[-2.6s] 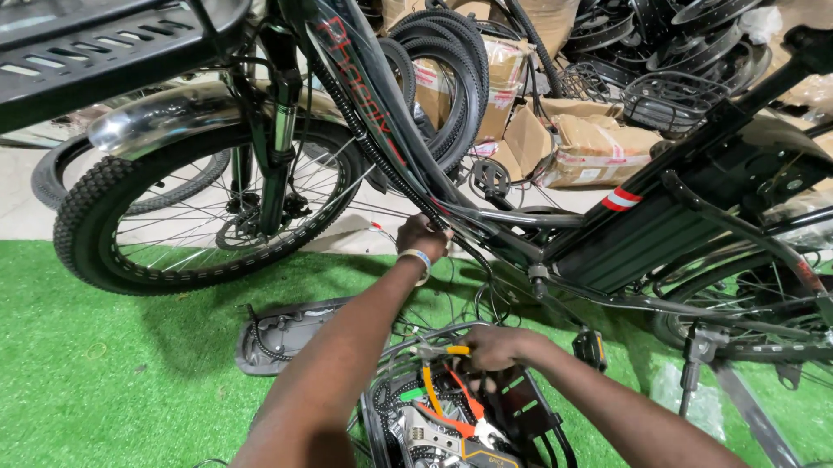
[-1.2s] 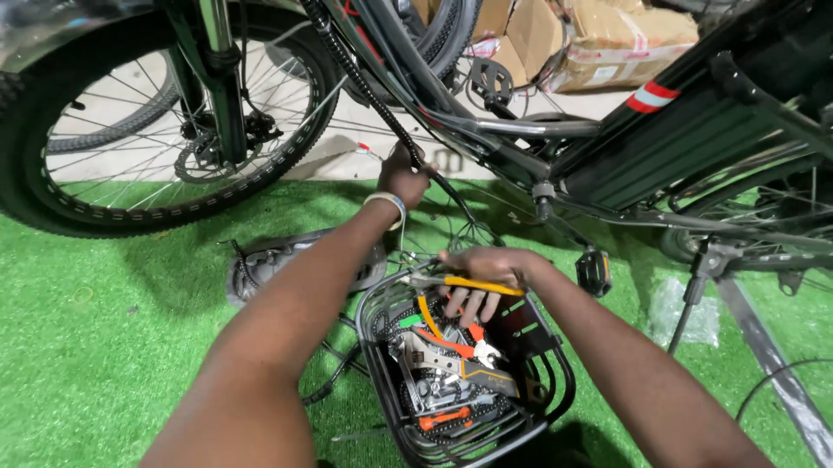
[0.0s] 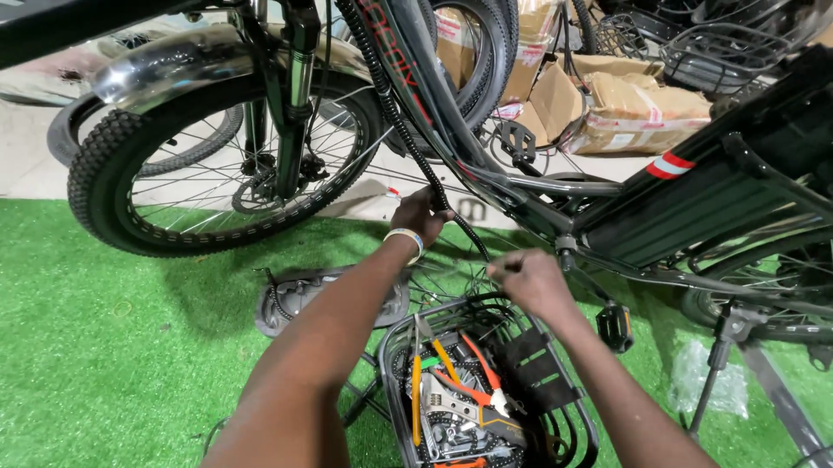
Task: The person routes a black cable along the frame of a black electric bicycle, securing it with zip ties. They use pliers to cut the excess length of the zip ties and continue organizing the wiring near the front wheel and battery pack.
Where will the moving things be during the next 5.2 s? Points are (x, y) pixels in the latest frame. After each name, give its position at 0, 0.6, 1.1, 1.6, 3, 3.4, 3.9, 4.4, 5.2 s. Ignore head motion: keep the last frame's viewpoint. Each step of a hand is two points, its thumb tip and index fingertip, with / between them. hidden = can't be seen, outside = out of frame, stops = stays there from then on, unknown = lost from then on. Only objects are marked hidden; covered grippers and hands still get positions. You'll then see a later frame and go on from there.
black spiral-wrapped cable: (416, 156) (408, 149) (408, 147) (410, 152) (406, 147) (408, 152) (408, 154) (410, 139) (421, 141)
white zip tie: hidden (476, 234) (490, 249) (506, 240) (536, 219) (522, 218) (486, 267) (484, 234) (476, 225)
left hand: (452, 214)/(438, 207) (463, 241)/(465, 252) (472, 254)/(474, 262) (468, 248)/(464, 254) (480, 228)/(481, 220) (471, 249)/(474, 251) (435, 228)/(430, 218) (454, 211)/(448, 196) (454, 195)/(459, 175)
right hand: (494, 276)/(486, 276) (520, 241)/(513, 233) (498, 237)/(496, 239) (516, 230)/(516, 228) (558, 212)/(543, 198) (525, 217)/(527, 201) (478, 232)/(473, 237) (475, 201)/(469, 205) (470, 197)/(464, 192)

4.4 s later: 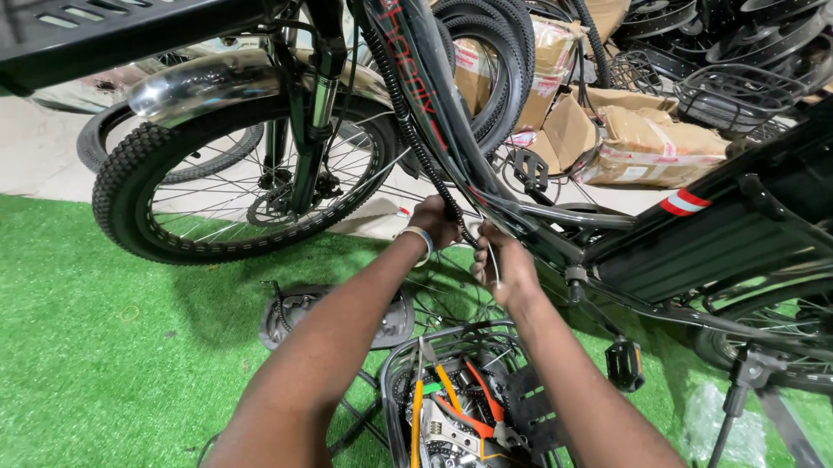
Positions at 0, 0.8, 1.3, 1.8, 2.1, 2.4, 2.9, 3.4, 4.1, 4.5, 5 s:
white zip tie: (493, 260) (485, 250) (477, 244) (472, 217) (474, 227) (472, 228) (469, 233) (469, 234) (470, 235) (473, 230) (474, 228)
left hand: (464, 235)/(459, 219) (465, 219)/(471, 200) (459, 212)/(456, 210) (468, 220)/(454, 208) (470, 214)/(460, 210) (474, 214)/(464, 210) (473, 220)/(461, 218) (475, 227)/(463, 223) (479, 236)/(465, 233) (474, 230)/(468, 236) (466, 221)/(466, 236)
right hand: (486, 226)/(479, 230) (480, 222)/(475, 216) (482, 234)/(477, 229) (464, 238)/(464, 226) (471, 245)/(469, 234) (473, 241)/(474, 232) (470, 245)/(474, 239) stops

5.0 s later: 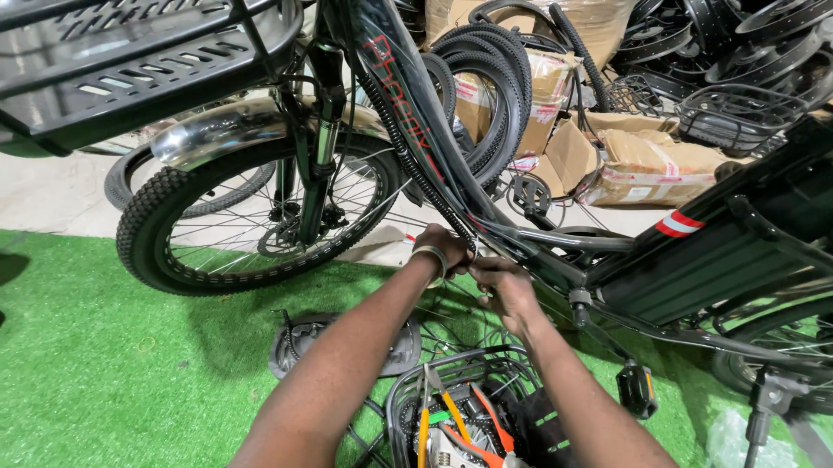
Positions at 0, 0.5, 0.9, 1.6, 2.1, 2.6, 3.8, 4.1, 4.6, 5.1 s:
white zip tie: (474, 254) (471, 250) (472, 246) (465, 253) (469, 267) (460, 270) (470, 246) stops
left hand: (466, 247)/(467, 262) (460, 244)/(464, 260) (467, 259)/(466, 263) (459, 260)/(461, 262) (462, 274)/(463, 270) (454, 284)/(450, 295) (466, 236)/(462, 242) (467, 232)/(458, 234) (458, 241)/(457, 242) (461, 242)/(459, 244)
right hand: (468, 273)/(473, 261) (470, 268)/(470, 257) (476, 258)/(473, 257) (473, 250)/(472, 250) (466, 260)/(462, 256) (462, 248)/(456, 252) (456, 264)/(448, 260) (443, 250)/(436, 246) (460, 276)/(454, 271) (446, 258)/(440, 254)

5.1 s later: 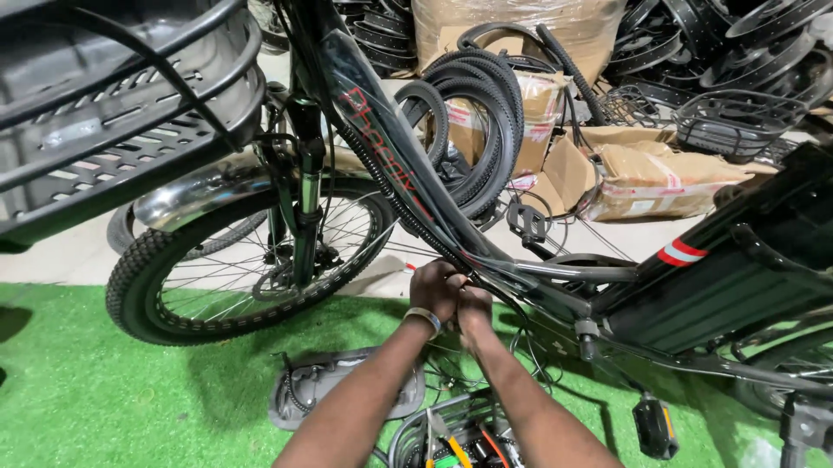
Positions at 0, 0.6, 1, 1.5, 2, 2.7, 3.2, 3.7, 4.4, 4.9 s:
white zip tie: (466, 281) (464, 281) (462, 278) (463, 282) hidden hidden hidden (450, 320) stops
white zip tie: hidden hidden hidden hidden hidden hidden hidden (516, 429) (516, 385) (536, 370)
left hand: (459, 275)/(457, 278) (466, 279)/(448, 269) (462, 275)/(448, 270) (456, 273)/(448, 272) (476, 281)/(466, 268) (479, 279)/(480, 282) (493, 278)/(485, 279) (525, 380)/(517, 362) (522, 352)/(523, 356) (541, 377)/(543, 369)
right hand: (445, 292)/(439, 288) (449, 315)/(447, 307) (429, 300)/(428, 296) (442, 290)/(441, 291) (520, 307)/(514, 308) (536, 310)/(528, 310) (550, 321)/(530, 324) (508, 427)/(520, 441) (544, 368)/(538, 364) (561, 344)/(562, 343)

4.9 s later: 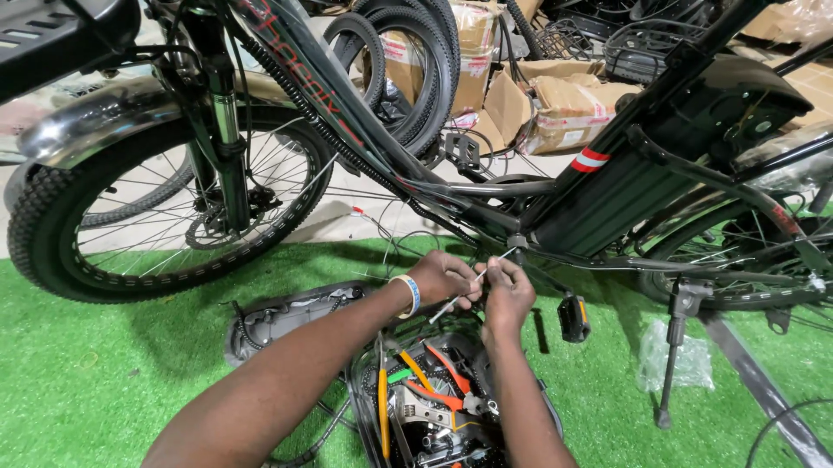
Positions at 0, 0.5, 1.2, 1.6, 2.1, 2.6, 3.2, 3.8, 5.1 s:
white zip tie: (471, 285) (477, 276) (481, 272) (497, 277) (493, 295) (478, 265) (474, 259) (465, 253) (468, 239)
left hand: (475, 289)/(477, 283) (472, 285)/(477, 283) (476, 277)/(482, 277) (451, 265)/(458, 266) (460, 233)/(454, 221) (458, 235)/(452, 228) (458, 240)/(455, 228) (451, 239)/(452, 237) (457, 248)/(460, 251)
right hand: (493, 260)/(494, 259) (501, 254)/(502, 254) (509, 252)/(507, 245) (496, 254)/(492, 261) (493, 261)/(489, 272) (475, 240)/(473, 247) (473, 235)/(476, 234) (465, 259)/(462, 255) (463, 255)/(465, 253)

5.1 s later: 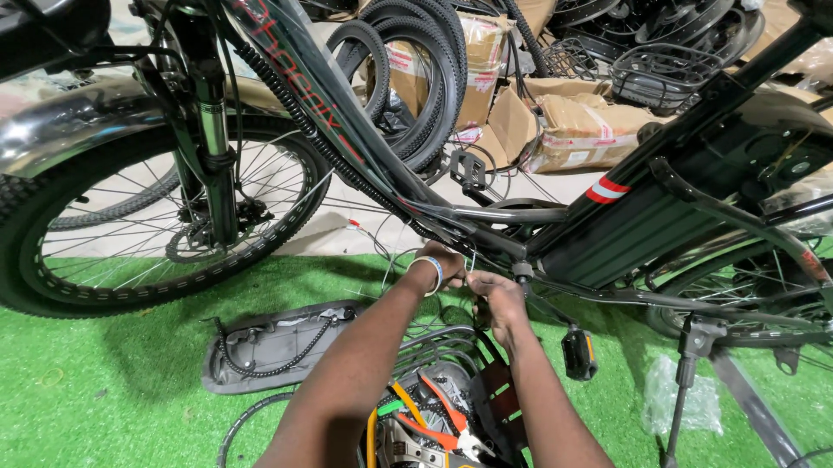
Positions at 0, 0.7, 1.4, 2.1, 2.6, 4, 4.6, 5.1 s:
white zip tie: (472, 261) (474, 263) (473, 265) (475, 265) (471, 260) (474, 270) (469, 284) (475, 270)
left hand: (460, 271)/(463, 273) (459, 264)/(466, 271) (460, 272)/(462, 273) (462, 270)/(466, 275) (461, 271)/(460, 272) (469, 300)/(470, 287) (465, 292)/(473, 301) (484, 296)/(460, 305)

